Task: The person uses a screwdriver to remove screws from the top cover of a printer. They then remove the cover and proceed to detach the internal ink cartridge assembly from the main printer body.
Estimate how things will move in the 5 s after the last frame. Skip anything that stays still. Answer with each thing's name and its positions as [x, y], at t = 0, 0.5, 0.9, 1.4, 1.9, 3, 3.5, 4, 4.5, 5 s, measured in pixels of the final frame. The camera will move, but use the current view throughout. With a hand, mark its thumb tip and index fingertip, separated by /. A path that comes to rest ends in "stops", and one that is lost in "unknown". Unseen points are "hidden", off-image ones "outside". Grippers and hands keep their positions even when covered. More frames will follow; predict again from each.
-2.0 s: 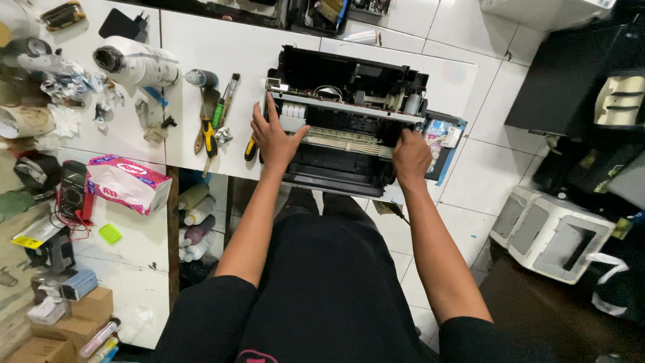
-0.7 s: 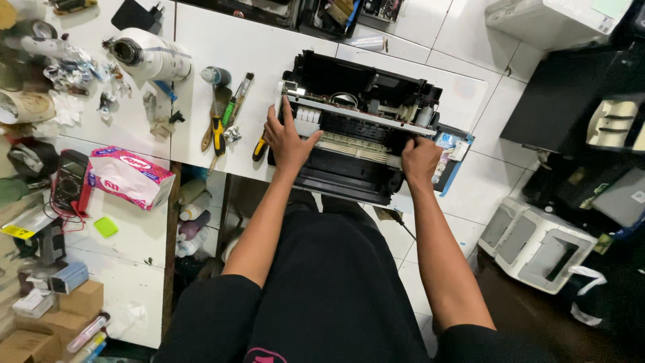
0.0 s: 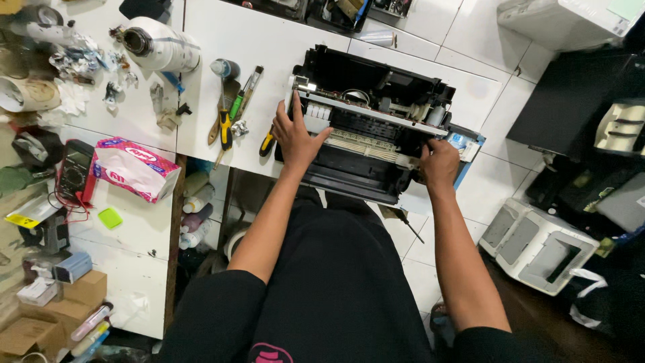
small thin metal hand tool: hidden hidden hidden hidden hidden hidden hidden [435, 150] [444, 158] [453, 165]
left hand: [330, 130]/[294, 93] [330, 130]/[293, 93] [330, 130]/[293, 93] [343, 133]/[336, 96] [369, 147]/[388, 116] [371, 143]/[388, 115] [373, 142]/[389, 115] [372, 145]/[388, 117] [399, 163]/[407, 142] [398, 157]/[396, 147]
right hand: [426, 146]/[428, 148] [428, 144]/[429, 145] [426, 143]/[426, 143] [423, 144]/[425, 144] [425, 148]/[427, 146] [429, 147]/[430, 145] [428, 147]/[428, 146] [435, 148]/[435, 150] [441, 153]/[440, 153] [449, 160]/[449, 156]

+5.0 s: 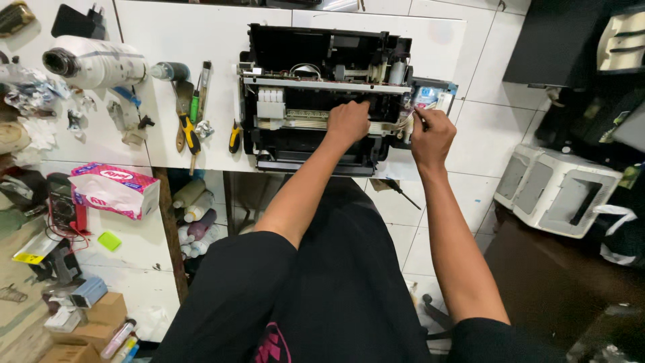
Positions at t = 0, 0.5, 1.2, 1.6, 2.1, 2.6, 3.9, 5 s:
small thin metal hand tool: [420, 117] [408, 113] hidden hidden [399, 114] hidden [409, 108] [390, 129]
left hand: [367, 122]/[363, 112] [362, 124]/[362, 116] [362, 124]/[364, 117] [362, 122]/[365, 117] [365, 127]/[366, 118] [364, 121]/[367, 116] [367, 124]/[368, 115] [375, 134]/[380, 124]
right hand: [415, 113]/[414, 108] [405, 106]/[404, 104] [398, 106]/[402, 113] [396, 108]/[397, 111] [394, 106]/[395, 106] [391, 105]/[395, 112] [401, 103]/[401, 100] [394, 134]/[393, 132]

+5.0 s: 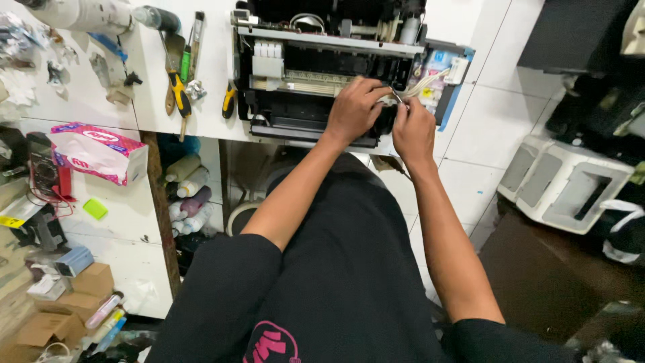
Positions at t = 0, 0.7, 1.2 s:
left hand: [382, 104]/[387, 92] [363, 116]/[366, 114] [372, 131]/[373, 125]
right hand: [402, 103]/[402, 102] [403, 77]/[401, 83] [411, 75]/[407, 85]

